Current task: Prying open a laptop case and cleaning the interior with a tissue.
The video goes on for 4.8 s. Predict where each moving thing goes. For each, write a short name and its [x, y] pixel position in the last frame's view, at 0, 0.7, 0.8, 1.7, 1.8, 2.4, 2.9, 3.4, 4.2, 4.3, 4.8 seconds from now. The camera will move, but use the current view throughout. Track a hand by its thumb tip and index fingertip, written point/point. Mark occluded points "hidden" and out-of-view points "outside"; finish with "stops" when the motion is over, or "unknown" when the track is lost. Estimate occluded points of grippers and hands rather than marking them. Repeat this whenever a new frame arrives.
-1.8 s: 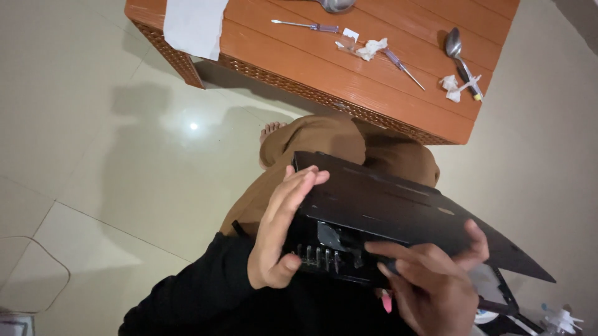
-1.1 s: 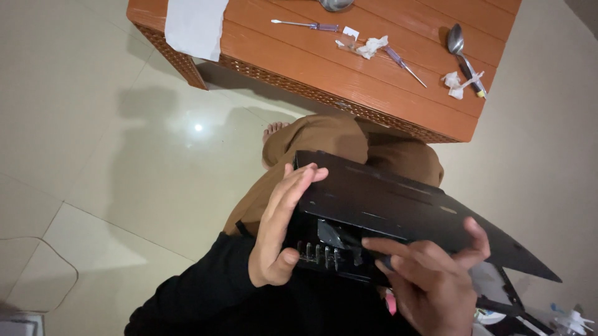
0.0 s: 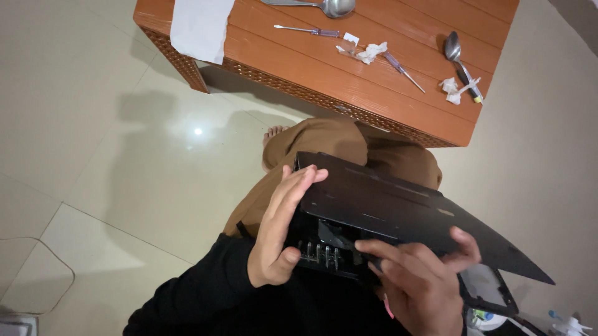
black precision screwdriver: [372, 260] [373, 260] [392, 269] [410, 255] [409, 255] [407, 256] [402, 257] [380, 261] stops
left hand: [294, 250]/[313, 174] [293, 247]/[314, 174] [292, 251]/[313, 172] [306, 319]/[339, 225] [308, 317]/[335, 230] [291, 293]/[334, 222] [297, 297]/[327, 220] [303, 302]/[336, 215] [297, 297]/[333, 215] [298, 295]/[330, 211] [303, 298]/[336, 206]
right hand: [385, 259]/[378, 259] [387, 257]/[379, 252] [385, 273]/[381, 259] [425, 264]/[432, 242] [422, 265]/[434, 247] [419, 262]/[430, 254] [417, 263]/[426, 258] [382, 266]/[371, 250] [389, 270]/[377, 263] [388, 268]/[379, 269] [390, 268]/[378, 264]

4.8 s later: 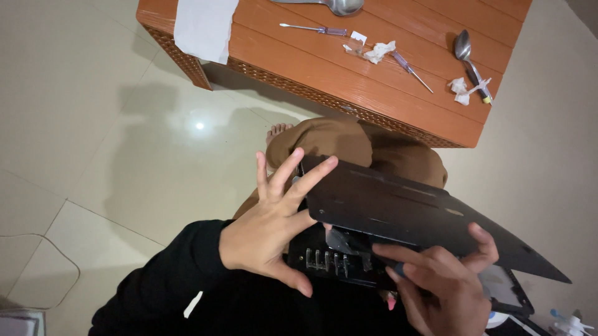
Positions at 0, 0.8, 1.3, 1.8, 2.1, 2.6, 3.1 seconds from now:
black laptop: [404, 229] [403, 227] [410, 230] [417, 250] [419, 251] [405, 231] [368, 195]
black precision screwdriver: [390, 264] [388, 263] [484, 326] outside outside outside [503, 331]
left hand: [309, 301]/[341, 207] [309, 297]/[342, 204] [312, 292]/[324, 232] [287, 265]/[257, 246] [226, 165]/[236, 165] [303, 186]/[344, 189] [283, 174]/[297, 167]
right hand: [397, 270]/[385, 266] [393, 273]/[379, 253] outside/[535, 327] outside [540, 332]/outside [495, 317]/outside [448, 272]/[476, 279]

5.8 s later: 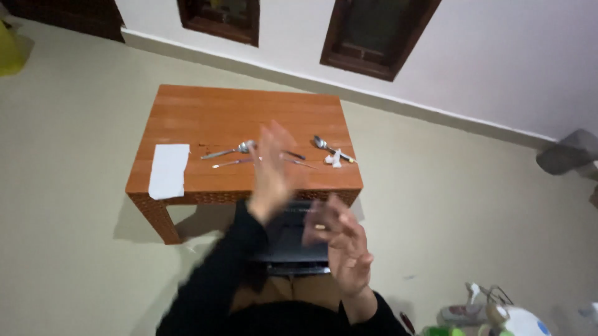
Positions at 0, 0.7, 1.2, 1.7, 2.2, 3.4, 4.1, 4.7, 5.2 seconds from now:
black laptop: [294, 237] [294, 237] [294, 237] [294, 237] [294, 237] [294, 237] [308, 246] [375, 217] [322, 253]
left hand: [306, 188]/[291, 146] [257, 108]/[268, 88] [286, 123]/[288, 113] [414, 261]/[427, 228] [272, 263]/[278, 254] [229, 257]/[193, 235] [235, 223]/[250, 216] [267, 275]/[309, 295] [224, 248]/[240, 226]
right hand: [355, 254]/[319, 215] [258, 277]/[267, 273] [272, 274]/[278, 268] [376, 132]/[369, 122] [401, 123]/[395, 112] [377, 279]/[378, 249] [371, 256]/[366, 252] [458, 274]/[450, 265] [406, 278]/[396, 276]

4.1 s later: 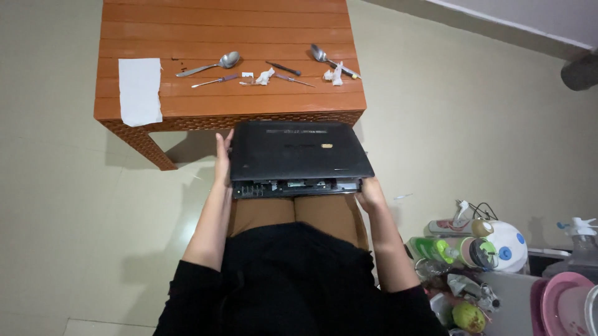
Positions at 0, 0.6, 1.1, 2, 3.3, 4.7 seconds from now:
black laptop: [297, 157] [370, 124] [311, 163] [294, 151] [291, 165] [302, 169]
white tissue sheet: [140, 91] [140, 91] [140, 91] [140, 91] [122, 71] [254, 156]
left hand: [216, 132]/[233, 126] [252, 181]/[298, 199] [203, 154]/[221, 132] [213, 112]/[233, 105] [158, 98]/[126, 79] [255, 172]/[263, 160]
right hand: [362, 167]/[357, 163] [449, 179]/[442, 170] [396, 185]/[385, 184] [384, 143]/[370, 160] [364, 135]/[363, 121] [371, 154]/[364, 135]

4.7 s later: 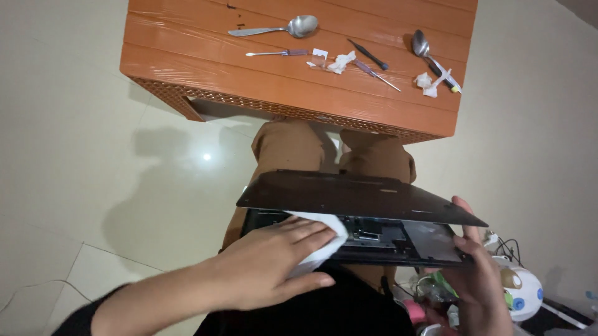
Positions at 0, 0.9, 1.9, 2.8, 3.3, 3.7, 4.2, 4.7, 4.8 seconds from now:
black laptop: [360, 215] [355, 217] [368, 222] [378, 228] [370, 221] [366, 219] [369, 224] stops
white tissue sheet: [323, 239] [335, 238] [338, 197] [342, 200] [459, 227] [485, 266] [434, 247] [437, 250] [434, 251]
left hand: [324, 277]/[330, 235] [334, 266]/[335, 239] [278, 242]/[304, 224] [306, 210]/[313, 197] [345, 260]/[351, 214] [363, 275]/[366, 212] stops
right hand: [459, 243]/[450, 198] [462, 244]/[450, 203] [465, 245]/[455, 204] [367, 264]/[389, 214] [471, 240]/[484, 223] [521, 312]/[499, 288] [464, 289]/[436, 251] [459, 297]/[446, 255] [459, 304]/[436, 266]

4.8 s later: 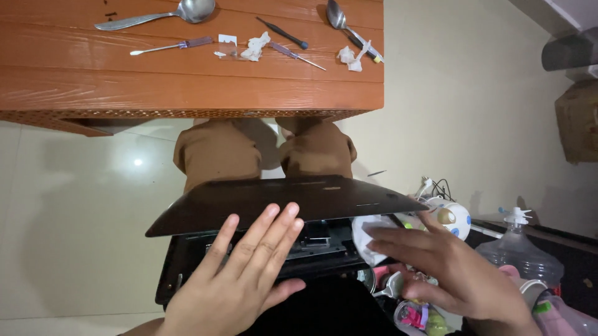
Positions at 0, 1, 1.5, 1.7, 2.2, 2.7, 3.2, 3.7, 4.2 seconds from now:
black laptop: [301, 231] [286, 226] [296, 228] [297, 228] [285, 229] [285, 228] [285, 223] stops
white tissue sheet: [372, 238] [321, 252] [254, 256] [268, 255] [402, 245] [339, 218] [344, 219] [364, 221] [389, 223]
left hand: [305, 284]/[295, 219] [234, 283]/[237, 217] [233, 281]/[231, 213] [228, 282]/[230, 215] [230, 284]/[235, 215] [233, 283]/[238, 217] [235, 283]/[242, 220] stops
right hand: [400, 287]/[377, 249] [336, 267]/[325, 252] [275, 289]/[256, 267] [287, 285]/[273, 265] [415, 266]/[410, 255] [347, 274]/[339, 216] [345, 286]/[344, 214] [360, 286]/[362, 212] [404, 300]/[398, 212]

